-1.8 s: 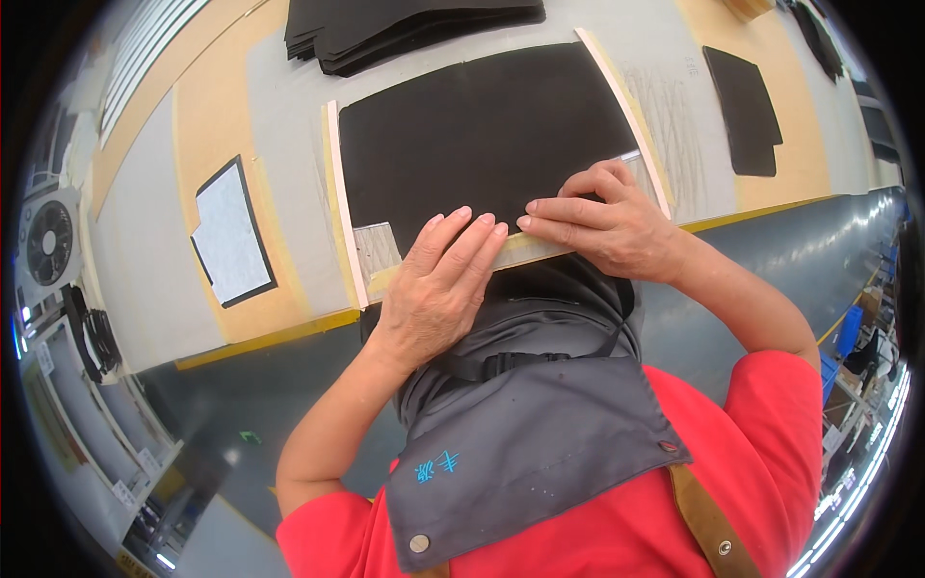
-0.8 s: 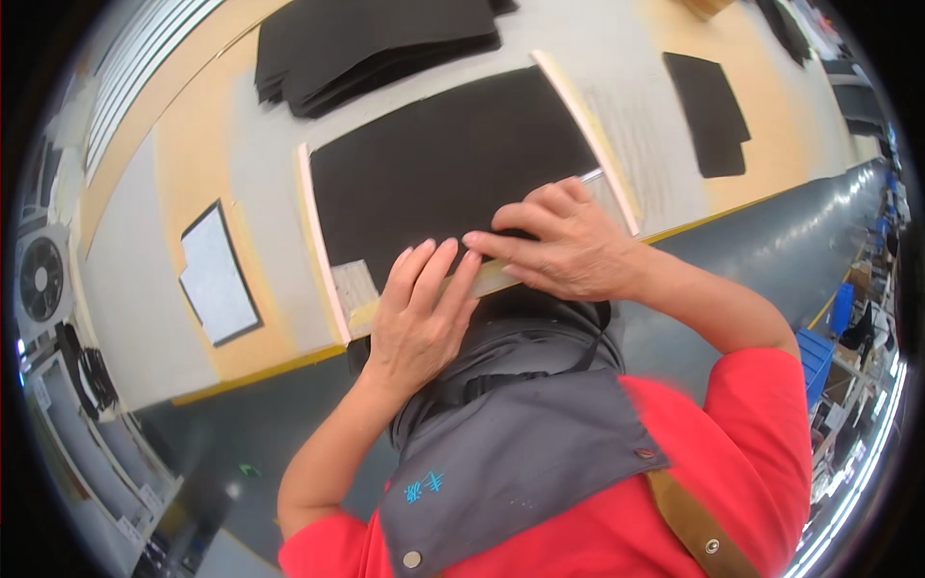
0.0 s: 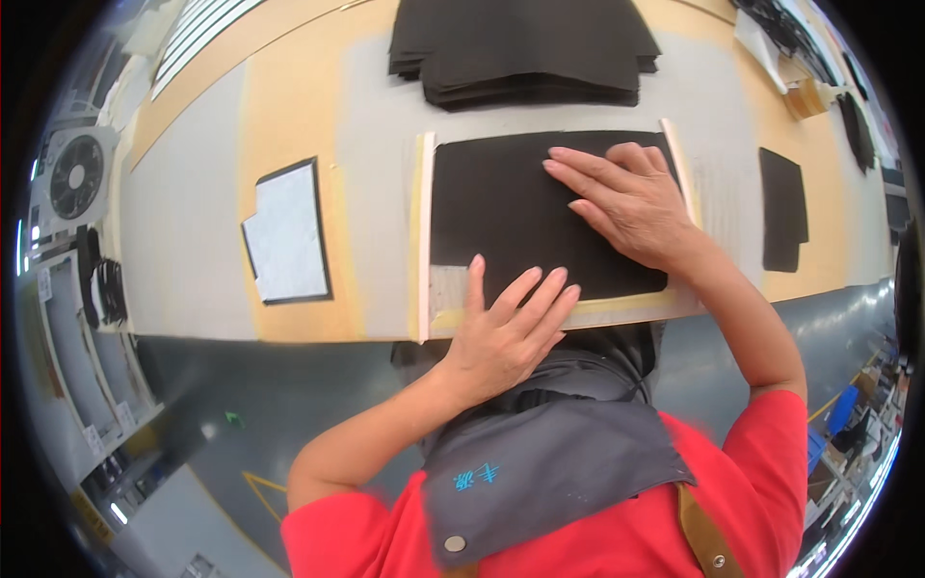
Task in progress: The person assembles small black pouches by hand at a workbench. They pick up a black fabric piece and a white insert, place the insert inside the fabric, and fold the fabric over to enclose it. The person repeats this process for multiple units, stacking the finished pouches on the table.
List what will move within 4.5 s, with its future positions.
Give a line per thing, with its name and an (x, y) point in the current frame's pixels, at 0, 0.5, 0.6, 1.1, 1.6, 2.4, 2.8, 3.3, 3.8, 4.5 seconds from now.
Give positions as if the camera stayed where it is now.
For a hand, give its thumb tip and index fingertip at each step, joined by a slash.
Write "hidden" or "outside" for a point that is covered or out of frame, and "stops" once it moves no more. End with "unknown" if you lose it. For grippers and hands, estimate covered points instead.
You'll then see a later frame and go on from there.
wide joined black fabric panel with white backing: (549, 214) (550, 213) (553, 211) (561, 215) (567, 219) (575, 208) (575, 210) (571, 228) (537, 234) (536, 238)
left hand: (551, 332)/(571, 292) (558, 332)/(573, 289) (563, 341)/(578, 290) (551, 214)/(545, 159) (565, 192)/(558, 138) (490, 152)/(469, 107) (457, 226)/(368, 163) (399, 262)/(426, 254) (545, 248)/(559, 199) (539, 246)/(538, 171)
right hand: (579, 205)/(557, 166) (582, 180)/(560, 140) (584, 180)/(561, 139) (605, 164)/(588, 143) (645, 136)/(641, 116) (654, 155)/(644, 139) (678, 179)/(685, 174) (712, 259)/(705, 264) (650, 301)/(640, 274) (652, 300)/(638, 261)

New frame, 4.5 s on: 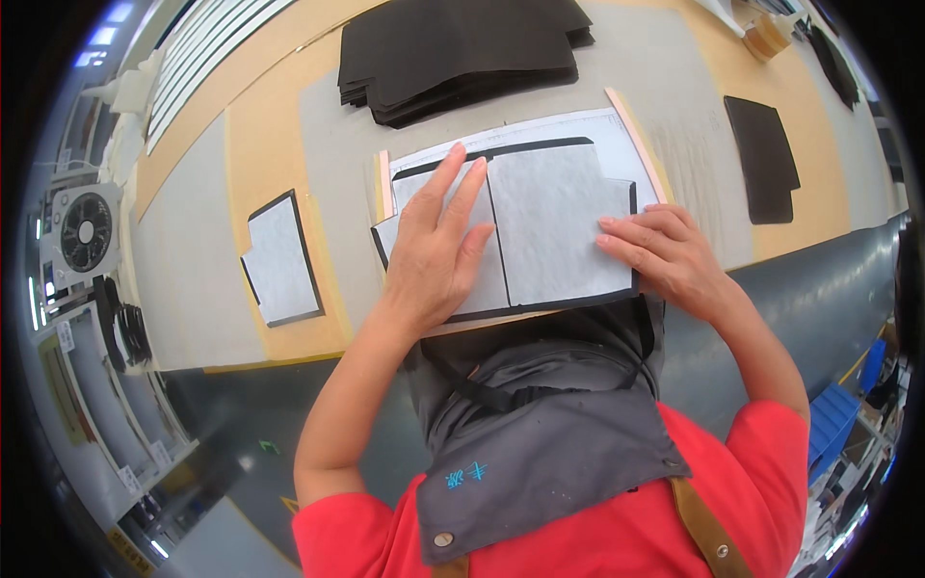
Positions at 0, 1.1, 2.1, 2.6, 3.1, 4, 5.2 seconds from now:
wide joined black fabric panel with white backing: (499, 231) (504, 126) (479, 33) (472, 32) (459, 38) stops
notched black fabric piece with white backing: (762, 158) (762, 158) (762, 158) (762, 158) (769, 151) (573, 190) (563, 193)
left hand: (501, 238)/(487, 167) (322, 165)/(328, 162) (398, 16)/outside (491, 49)/(472, 10) (369, 175)/(365, 139) (591, 197)/(604, 159) (582, 193)/(604, 157)
right hand: (636, 277)/(609, 237) (667, 65)/(660, 61) outside (783, 122)/(793, 114) (808, 148)/(806, 146) (636, 215)/(643, 165) (645, 275)/(646, 249)

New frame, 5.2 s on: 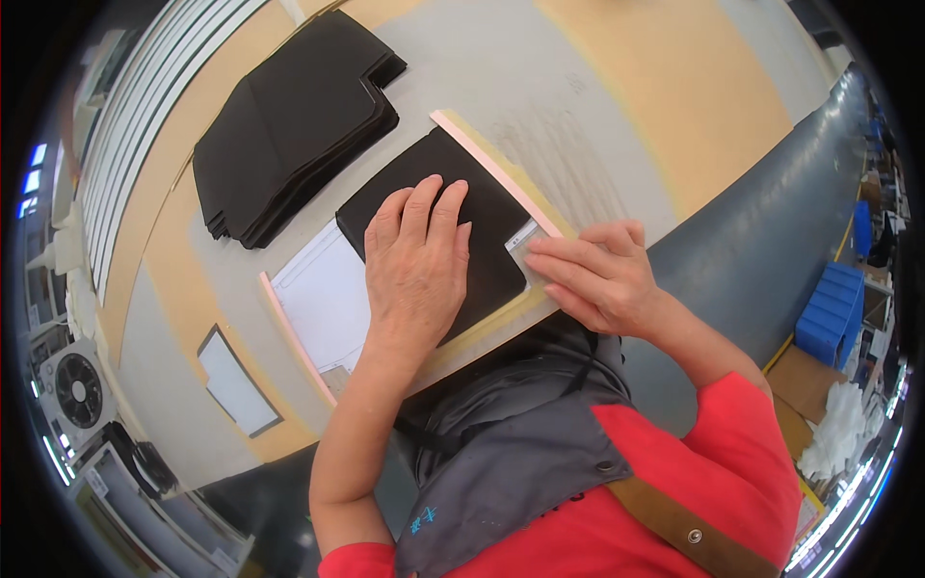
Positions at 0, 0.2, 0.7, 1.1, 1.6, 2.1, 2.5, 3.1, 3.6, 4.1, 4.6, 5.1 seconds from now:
notched black fabric piece with white backing: (441, 231) (442, 231) (441, 231) (442, 234) (440, 236) (438, 235) (438, 234) (441, 229) (457, 235) (446, 213) stops
notched black fabric piece with white backing: (237, 383) (237, 383) (237, 383) (237, 383) (237, 383) (237, 383) (237, 383) (237, 383) (237, 383) (257, 351) (255, 348) (247, 346)
left hand: (455, 228)/(460, 184) (455, 229)/(460, 185) (455, 229)/(460, 185) (456, 232)/(461, 188) (464, 205)/(465, 159) (477, 208)/(469, 157) (483, 207)/(470, 156) (489, 198)/(473, 151) (465, 212)/(436, 160) (233, 374)/(217, 379) (231, 372)/(219, 374) (227, 369)/(209, 365)
right hand: (553, 284)/(542, 260) (549, 279)/(534, 248) (541, 270)/(522, 235) (538, 270)/(525, 239) (537, 272)/(524, 241) (572, 279)/(562, 257) (537, 261)/(522, 231) (548, 239)/(526, 223) (570, 224)/(538, 200) (530, 216)/(490, 198) (502, 252)/(459, 241) (512, 268)/(472, 257)

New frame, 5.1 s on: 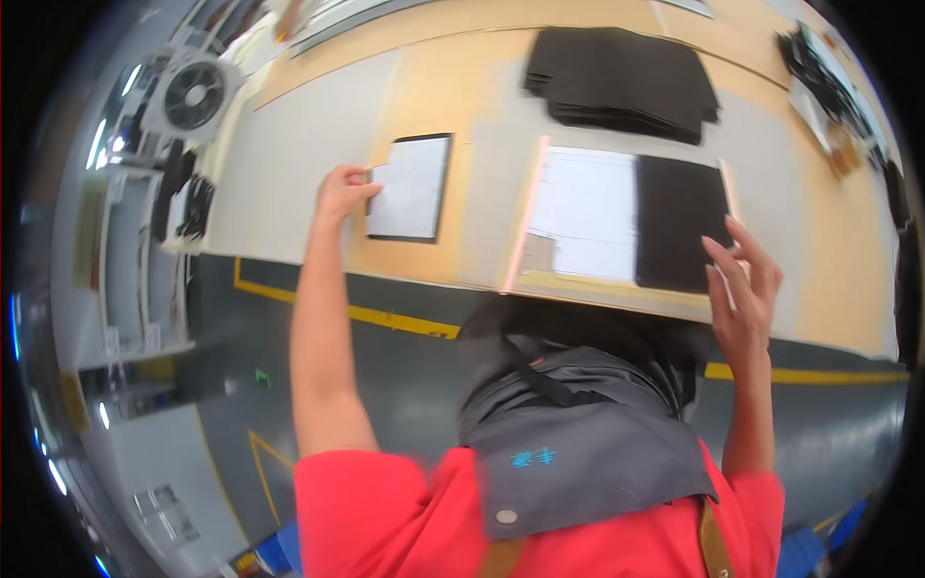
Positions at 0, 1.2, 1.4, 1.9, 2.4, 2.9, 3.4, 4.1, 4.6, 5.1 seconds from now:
notched black fabric piece with white backing: (409, 189) (403, 190) (402, 182) (468, 94) (581, 131) (605, 152) (575, 191) (586, 203) stops
left hand: (378, 189)/(360, 174) (370, 192)/(367, 177) (361, 176)/(360, 162) (447, 261)/(446, 285) (501, 234)/(509, 152) (593, 202)/(581, 171) (562, 204)/(557, 192) (573, 205)/(566, 192) stops
right hand: (716, 270)/(710, 241) (744, 279)/(744, 251) (748, 281)/(746, 252) (608, 231)/(616, 120) (627, 218)/(638, 204) (656, 239)/(661, 202) (662, 296)/(663, 235) (658, 301)/(657, 242) stops

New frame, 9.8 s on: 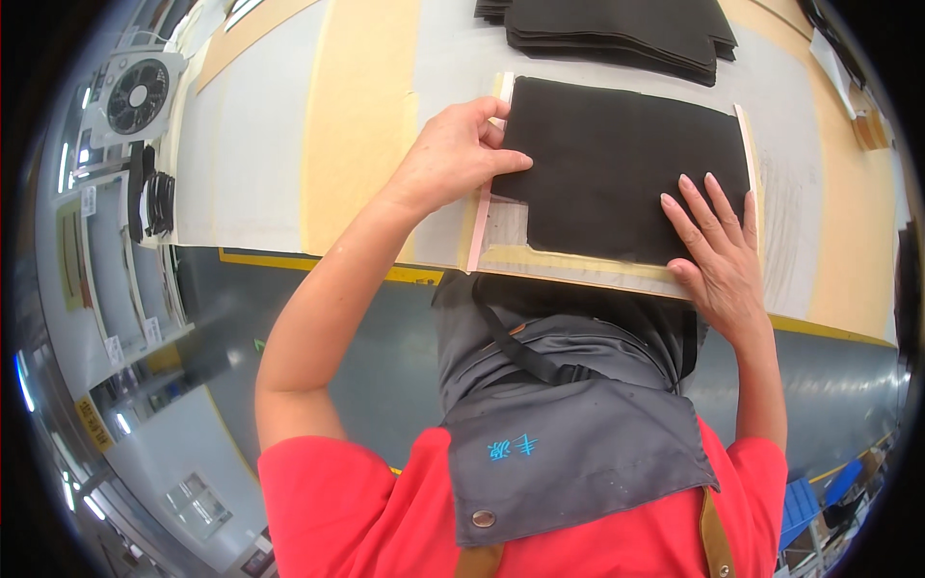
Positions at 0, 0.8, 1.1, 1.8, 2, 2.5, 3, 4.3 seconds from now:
left hand: (522, 158)/(514, 133) (528, 158)/(507, 124) (530, 159)/(509, 123) (531, 161)/(509, 123) (530, 161)/(508, 124) (521, 158)/(509, 127) (527, 164)/(513, 126) (601, 241)/(605, 192)

